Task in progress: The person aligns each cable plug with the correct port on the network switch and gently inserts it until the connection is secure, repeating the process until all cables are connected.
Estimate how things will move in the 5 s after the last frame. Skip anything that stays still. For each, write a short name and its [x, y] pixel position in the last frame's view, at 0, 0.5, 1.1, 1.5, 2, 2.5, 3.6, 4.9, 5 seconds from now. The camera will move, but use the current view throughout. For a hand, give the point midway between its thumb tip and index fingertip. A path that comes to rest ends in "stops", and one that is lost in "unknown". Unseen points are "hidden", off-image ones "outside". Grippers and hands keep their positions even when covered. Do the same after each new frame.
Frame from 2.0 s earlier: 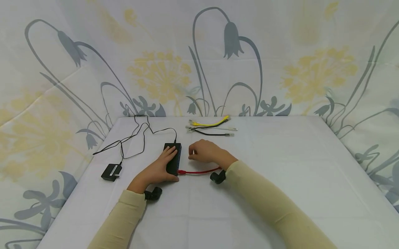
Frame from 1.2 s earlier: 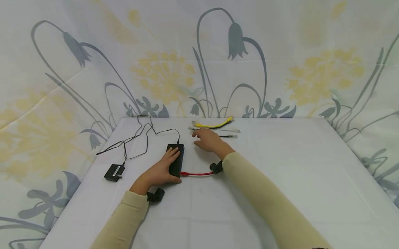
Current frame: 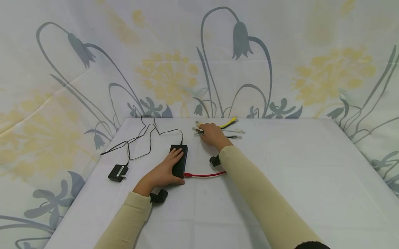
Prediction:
short black ethernet cable: [224, 128] [222, 128] [229, 130] [234, 131] [237, 134] [237, 139] [233, 148] [229, 164] [230, 164]
right hand: [201, 132] [204, 134] [208, 131] [211, 131] [212, 132] [211, 136] [211, 146] [207, 161] [207, 161]

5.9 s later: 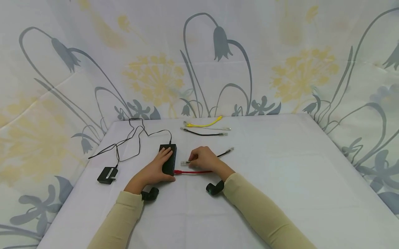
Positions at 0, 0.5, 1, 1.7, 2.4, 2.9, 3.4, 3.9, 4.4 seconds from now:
short black ethernet cable: [209, 158] [208, 160] [206, 161] [204, 163] stops
right hand: [191, 163] [189, 164] [188, 164] [185, 166] stops

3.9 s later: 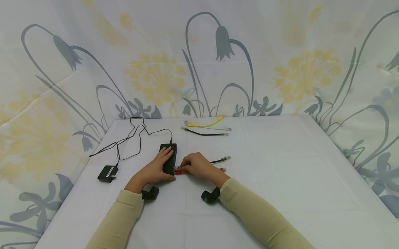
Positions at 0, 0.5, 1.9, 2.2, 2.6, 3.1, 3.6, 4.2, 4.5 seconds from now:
right hand: [184, 167] [183, 167] [182, 167] [183, 167] [185, 168] [186, 169] [185, 163] [186, 149] [186, 145]

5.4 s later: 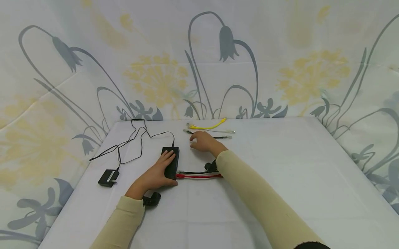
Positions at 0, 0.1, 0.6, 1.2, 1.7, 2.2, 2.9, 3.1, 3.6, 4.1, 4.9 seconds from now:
short black ethernet cable: [211, 138] [211, 138] [208, 140] [209, 144] [208, 145] [209, 145] [211, 148] [211, 149] [212, 153] [213, 158] [211, 163]
right hand: [192, 143] [192, 143] [192, 142] [192, 146] [193, 146] [193, 144] [194, 145] [194, 146] [194, 150] [194, 155] [193, 162]

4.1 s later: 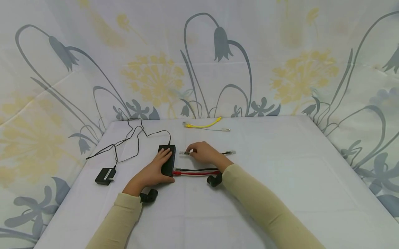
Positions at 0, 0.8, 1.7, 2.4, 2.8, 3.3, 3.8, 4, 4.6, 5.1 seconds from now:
short black ethernet cable: [208, 154] [207, 159] [204, 162] [203, 162] stops
right hand: [190, 153] [189, 159] [186, 164] [184, 164] stops

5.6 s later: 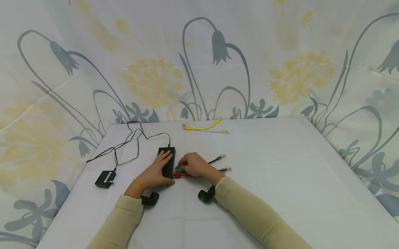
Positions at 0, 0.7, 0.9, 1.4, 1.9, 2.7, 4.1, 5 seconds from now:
right hand: [182, 167] [181, 167] [182, 167] [182, 167] [184, 160] [188, 147] [196, 135] [198, 135]

